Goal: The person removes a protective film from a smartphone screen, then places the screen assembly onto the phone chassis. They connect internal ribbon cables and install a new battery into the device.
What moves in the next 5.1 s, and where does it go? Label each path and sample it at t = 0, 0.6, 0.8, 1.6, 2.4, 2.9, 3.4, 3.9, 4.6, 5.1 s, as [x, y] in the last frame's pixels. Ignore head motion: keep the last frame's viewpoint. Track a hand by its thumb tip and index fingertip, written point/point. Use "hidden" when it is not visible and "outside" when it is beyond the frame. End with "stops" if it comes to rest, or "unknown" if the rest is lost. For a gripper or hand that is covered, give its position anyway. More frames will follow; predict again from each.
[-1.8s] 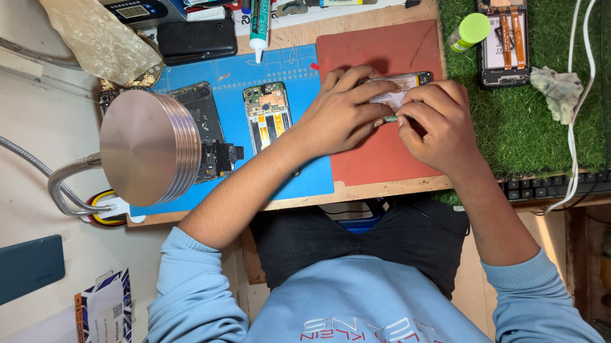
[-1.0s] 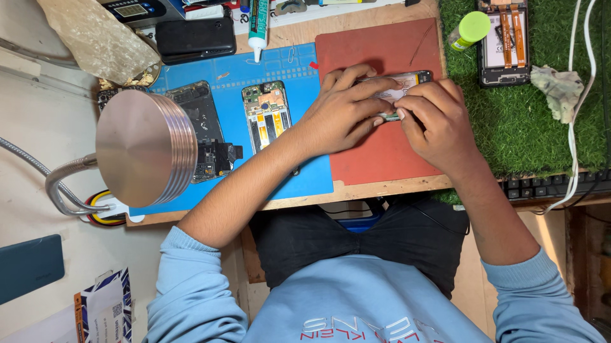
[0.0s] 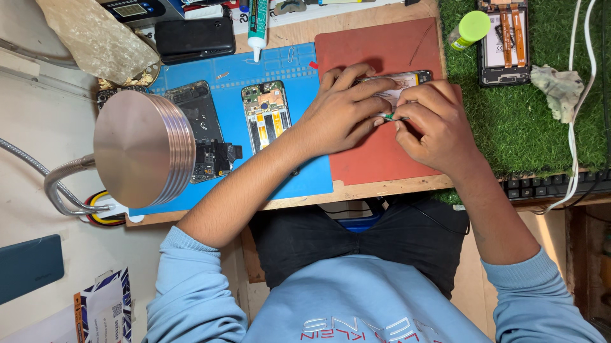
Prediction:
left hand: [380, 122]/[387, 106] [379, 123]/[389, 108] [379, 122]/[389, 107] [379, 123]/[386, 108] [383, 126]/[388, 112] [383, 130]/[390, 111] [381, 129]/[390, 108] [381, 127]/[388, 109] [378, 129]/[385, 118] [380, 129]/[385, 119]

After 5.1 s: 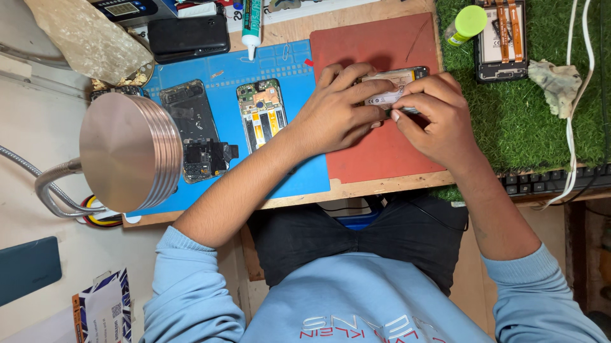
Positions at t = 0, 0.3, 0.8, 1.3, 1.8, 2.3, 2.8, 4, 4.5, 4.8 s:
left hand: [376, 126]/[382, 115] [378, 126]/[382, 115] [378, 124]/[381, 113] [379, 122]/[381, 109] [377, 120]/[385, 105] [376, 119]/[383, 106] [376, 119]/[384, 106] [376, 118]/[382, 107] [377, 116]/[383, 99] [375, 118]/[380, 106]

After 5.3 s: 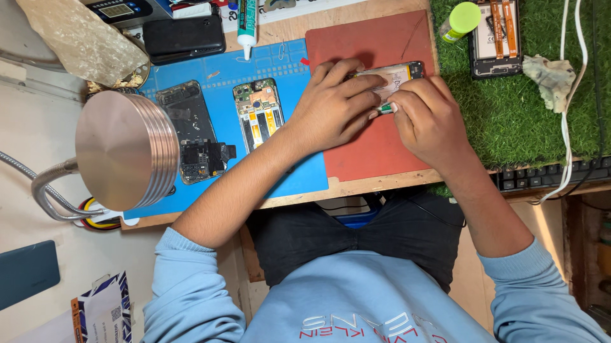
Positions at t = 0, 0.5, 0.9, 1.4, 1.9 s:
left hand: [375, 114]/[374, 101] [359, 93]/[362, 70] [348, 84]/[355, 68] [340, 91]/[357, 68] [341, 87]/[356, 73]
right hand: [396, 105]/[394, 101] [398, 104]/[389, 99] [409, 104]/[394, 99] [402, 108]/[401, 76] [399, 103]/[395, 74]

